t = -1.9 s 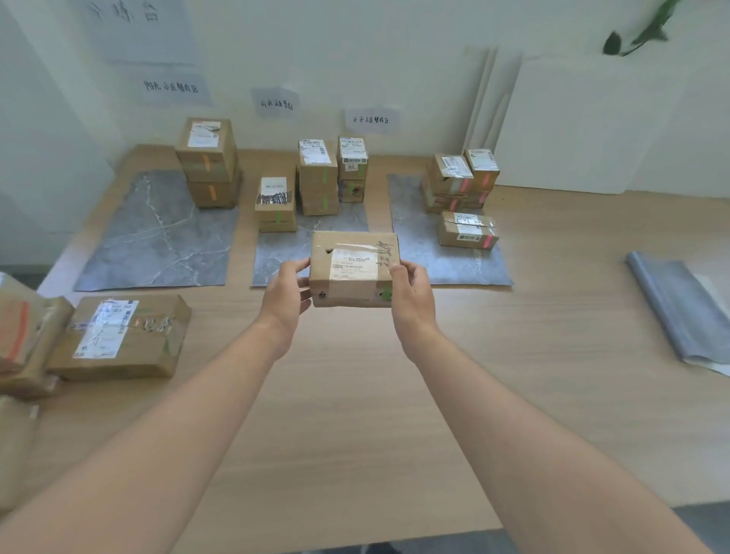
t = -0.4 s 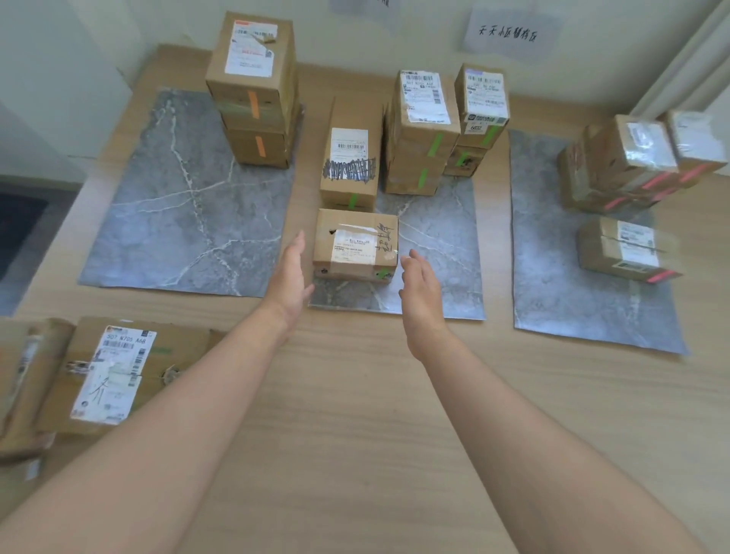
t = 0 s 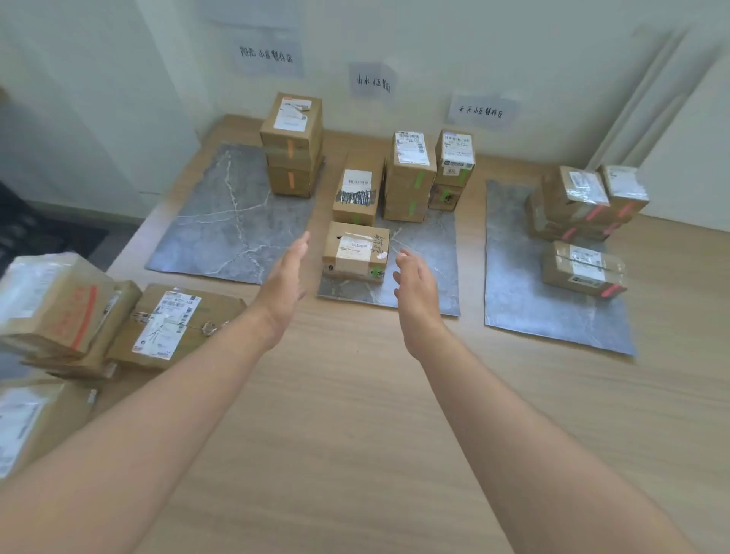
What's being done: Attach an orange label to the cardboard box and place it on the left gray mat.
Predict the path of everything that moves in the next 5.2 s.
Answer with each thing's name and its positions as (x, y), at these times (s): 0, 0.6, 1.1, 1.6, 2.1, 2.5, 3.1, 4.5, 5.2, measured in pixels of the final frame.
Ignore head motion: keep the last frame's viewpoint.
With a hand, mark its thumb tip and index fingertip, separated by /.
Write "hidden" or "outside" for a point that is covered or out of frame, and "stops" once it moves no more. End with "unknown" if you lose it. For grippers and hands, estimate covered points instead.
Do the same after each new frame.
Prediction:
small cardboard box with clear tape and red marking: (55, 304) (55, 304) (55, 304) (55, 304) (55, 304) (59, 305) (4, 246) (380, 406) (456, 475)
left hand: (298, 242)/(307, 228) (25, 317)/(93, 280) outside outside outside outside outside (249, 419)/(301, 444) (426, 508)/(453, 530)
right hand: (399, 258)/(395, 250) (252, 350)/(258, 317) (60, 439)/(53, 419) (8, 390)/outside outside outside outside outside/(393, 489) outside/(508, 543)

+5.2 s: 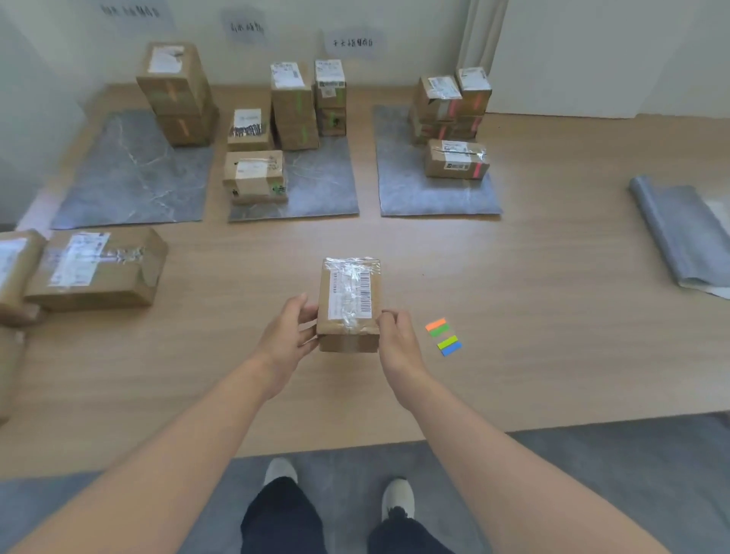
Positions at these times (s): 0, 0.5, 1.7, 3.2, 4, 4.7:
small cardboard box with clear tape and red marking: (349, 303) (351, 319) stops
orange sticky label: hidden hidden hidden (383, 366) (365, 359) (367, 355)
left hand: (306, 298)/(330, 310) (316, 322)/(330, 328) (415, 319)/(431, 326) (380, 376)/(383, 377) (362, 362)/(365, 366) (303, 330)/(332, 323)
right hand: (385, 316)/(378, 317) (384, 335)/(378, 331) (433, 324)/(435, 324) (397, 358)/(397, 346) (371, 352)/(370, 344) (379, 325)/(369, 321)

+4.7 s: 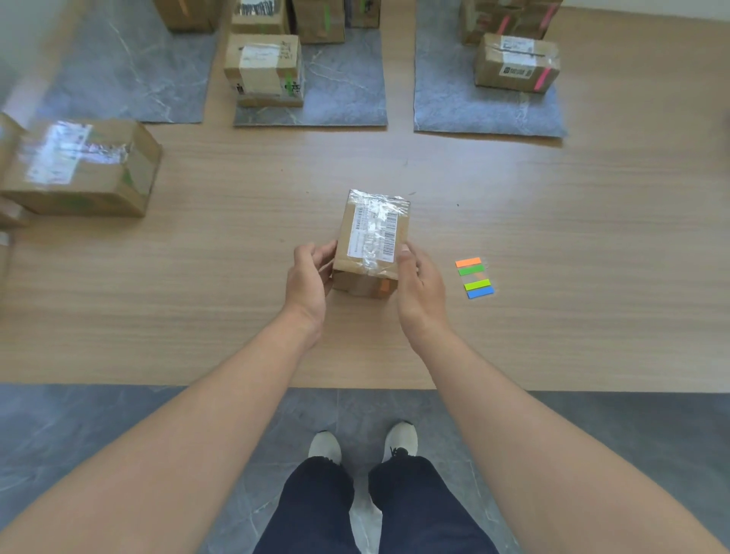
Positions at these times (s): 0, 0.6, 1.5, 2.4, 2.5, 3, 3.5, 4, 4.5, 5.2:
small cardboard box with clear tape and red marking: (372, 243) (255, 102) outside (126, 23) (146, 31) (167, 48) stops
wide cardboard box with green print and shipping label: (82, 167) (82, 167) (82, 167) (82, 167) (82, 167) (82, 167) (82, 167) (82, 167) (82, 167) (103, 169)
orange sticky label: (384, 286) (295, 150) (22, 22) (131, 42) (149, 50) (169, 62) stops
left hand: (309, 248)/(345, 243) (123, 91)/(195, 81) outside outside outside (93, 5)/(102, 2) outside outside outside outside/(5, 153)
right hand: (402, 250)/(391, 244) (271, 64)/(255, 61) outside outside outside (155, 16)/(180, 21) outside outside (20, 108)/(13, 111) (86, 151)/(130, 162)

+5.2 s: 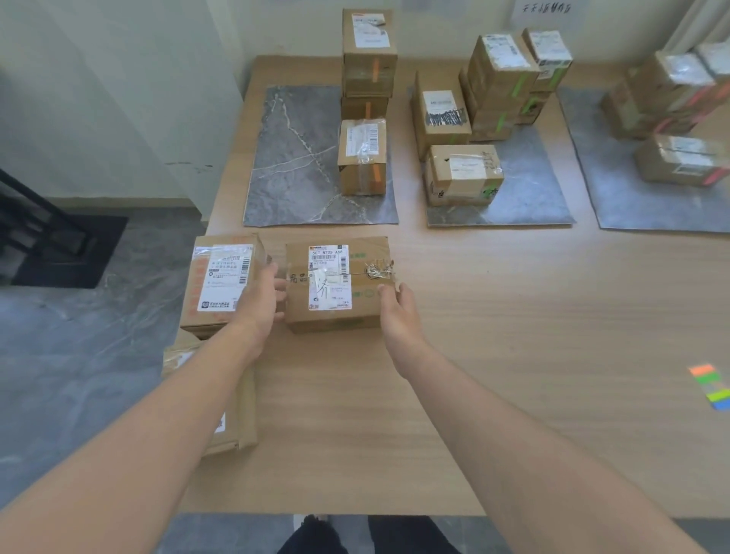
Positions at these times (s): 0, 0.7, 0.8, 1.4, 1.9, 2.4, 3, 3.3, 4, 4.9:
wide cardboard box with green print and shipping label: (340, 282) (487, 333) (513, 343) (624, 334) stops
left hand: (272, 264)/(292, 284) (442, 321)/(456, 340) (476, 332)/(488, 350) (639, 339)/(637, 346) outside outside/(722, 400) (723, 421)/(707, 393) outside/(701, 389) outside/(706, 390) outside/(706, 388)
right hand: (380, 285)/(389, 283) (568, 362)/(550, 360) (601, 377)/(580, 372) (727, 359)/(702, 358) outside (696, 372)/(712, 376) (712, 368)/(716, 377) (715, 371)/(722, 379) (700, 368)/(715, 370) (700, 366)/(711, 371)

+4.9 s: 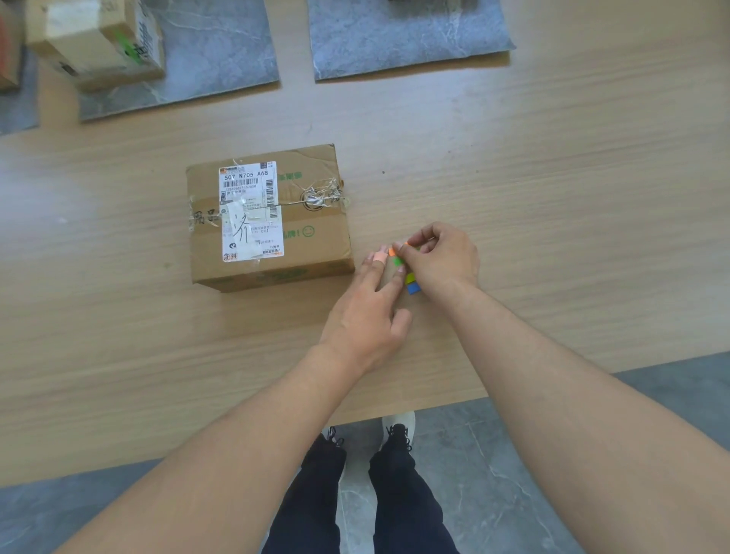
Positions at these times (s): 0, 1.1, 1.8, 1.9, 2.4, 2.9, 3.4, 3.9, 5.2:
sheet of multicolored sticky labels: (406, 272) (419, 266) (417, 265) (417, 266) (420, 267) (421, 265) (420, 267) (424, 264) (432, 267)
left hand: (398, 307)/(397, 267) (400, 238)/(397, 242) (406, 244)/(404, 241) (407, 244)/(403, 240) (401, 239)/(408, 238) (414, 243)/(417, 239) (407, 233)/(413, 235) (418, 221)/(415, 242) (410, 239)/(406, 250)
right hand: (398, 241)/(412, 245) (409, 235)/(415, 250) (413, 239)/(415, 249) (413, 239)/(413, 248) (409, 237)/(413, 243) (418, 236)/(415, 241) (415, 237)/(415, 243) (420, 240)/(414, 236) (483, 236)/(490, 222)

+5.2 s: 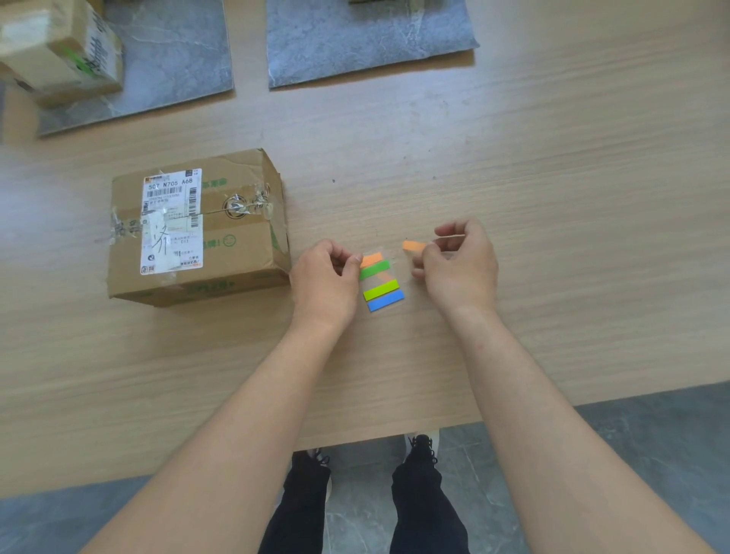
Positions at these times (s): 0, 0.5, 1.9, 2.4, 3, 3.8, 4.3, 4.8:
sheet of multicolored sticky labels: (379, 282) (379, 281) (353, 286) stops
orange sticky label: (414, 247) (407, 244) (208, 321) (214, 320) (223, 301) (237, 269) (230, 264) (218, 270)
orange sticky label: hidden (360, 262) (191, 325) (201, 316) (136, 307) (50, 296) (87, 261) (62, 267)
left hand: (354, 252)/(350, 263) (366, 262)/(352, 266) (191, 340)/(185, 344) (228, 328)/(201, 337) (234, 307)/(215, 318) (60, 291)/(60, 312) (102, 254)/(93, 281) (78, 263)/(59, 289)
right hand: (433, 248)/(438, 232) (425, 244)/(441, 230) (227, 332)/(230, 316) (229, 345)/(228, 330) (235, 293)/(233, 289) (242, 262)/(242, 266) (234, 259)/(241, 236) (220, 220)/(229, 216)

